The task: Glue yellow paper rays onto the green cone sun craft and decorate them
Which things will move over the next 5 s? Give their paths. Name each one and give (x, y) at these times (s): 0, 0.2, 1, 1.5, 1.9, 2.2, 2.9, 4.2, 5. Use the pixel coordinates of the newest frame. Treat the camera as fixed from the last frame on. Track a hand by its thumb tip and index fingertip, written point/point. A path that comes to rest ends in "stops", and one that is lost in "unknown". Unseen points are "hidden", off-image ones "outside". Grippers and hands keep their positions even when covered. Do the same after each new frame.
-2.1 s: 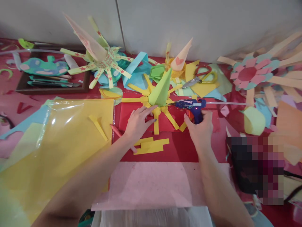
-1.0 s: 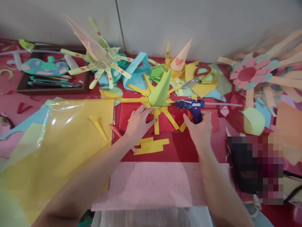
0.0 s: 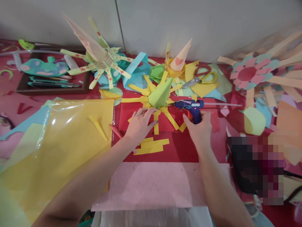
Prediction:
blue hot glue gun: (193, 107) (192, 107) (192, 107) (191, 107) (192, 106) (192, 106) (192, 107) (191, 106) (210, 102)
green cone sun craft with yellow rays: (159, 96) (159, 96) (159, 97) (158, 96) (159, 96) (159, 96) (159, 97) (161, 97) (182, 81)
left hand: (155, 120)/(156, 112) (155, 120)/(156, 112) (155, 120)/(157, 112) (154, 120)/(154, 113) (154, 120)/(155, 112) (155, 120)/(155, 110) (154, 120)/(156, 110) (151, 97)/(154, 96) (193, 24)/(206, 27)
right hand: (184, 116)/(196, 115) (184, 115)/(196, 115) (183, 115)/(196, 115) (183, 116)/(196, 114) (183, 115)/(195, 114) (183, 116)/(195, 114) (183, 116)/(195, 114) (184, 115)/(194, 114) (199, 111)/(209, 109)

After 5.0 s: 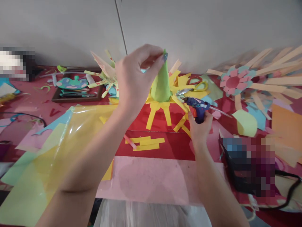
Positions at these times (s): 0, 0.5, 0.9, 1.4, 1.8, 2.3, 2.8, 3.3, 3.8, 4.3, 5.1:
blue hot glue gun: (198, 106) (201, 105) (199, 105) (194, 106) (188, 108) (179, 111) (176, 112) (176, 111) (176, 111) (176, 113) (182, 110)
green cone sun craft with yellow rays: (160, 88) (156, 97) (155, 102) stops
left hand: (160, 59)/(167, 60) (160, 76)/(168, 74) (158, 84)/(162, 82) (156, 84)/(157, 81) (152, 115)/(152, 112) (151, 118)/(152, 117) (151, 118)/(153, 117) (150, 118)/(152, 118) (151, 117)/(153, 117) (151, 117)/(153, 117) (152, 118)/(151, 114)
right hand: (189, 113)/(199, 112) (192, 112)/(201, 112) (190, 112)/(199, 112) (186, 114)/(196, 113) (181, 118)/(191, 113) (174, 119)/(183, 115) (174, 121)/(181, 116) (176, 120)/(181, 116) (176, 121)/(181, 116) (174, 122)/(181, 117) (176, 118)/(186, 115)

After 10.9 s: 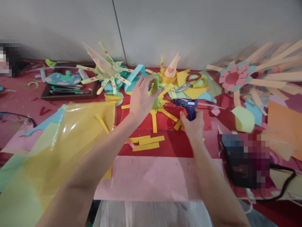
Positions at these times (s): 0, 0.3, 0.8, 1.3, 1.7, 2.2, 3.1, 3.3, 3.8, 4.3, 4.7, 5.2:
blue hot glue gun: (187, 105) (193, 104) (199, 102) (194, 103) (187, 105) (177, 108) stops
left hand: (161, 87)/(157, 81) (158, 77)/(158, 75) (161, 78)/(165, 75) (153, 86)/(154, 77) (150, 110)/(150, 110) (152, 118)/(150, 111) (152, 118)/(149, 116) (151, 117)/(149, 114) (143, 110)/(144, 110) (149, 116)/(149, 115) (143, 111)/(144, 110) (150, 115)/(149, 111)
right hand: (181, 112)/(190, 112) (186, 111)/(195, 110) (191, 109)/(201, 108) (186, 110)/(195, 110) (179, 113)/(190, 110) (171, 115)/(182, 112) stops

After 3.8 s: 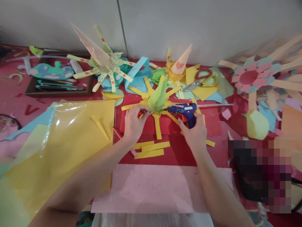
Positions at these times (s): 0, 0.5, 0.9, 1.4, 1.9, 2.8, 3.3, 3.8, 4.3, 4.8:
left hand: (146, 112)/(147, 112) (153, 118)/(153, 118) (146, 112)/(148, 112) (154, 118)/(153, 113) (154, 120)/(154, 118) stops

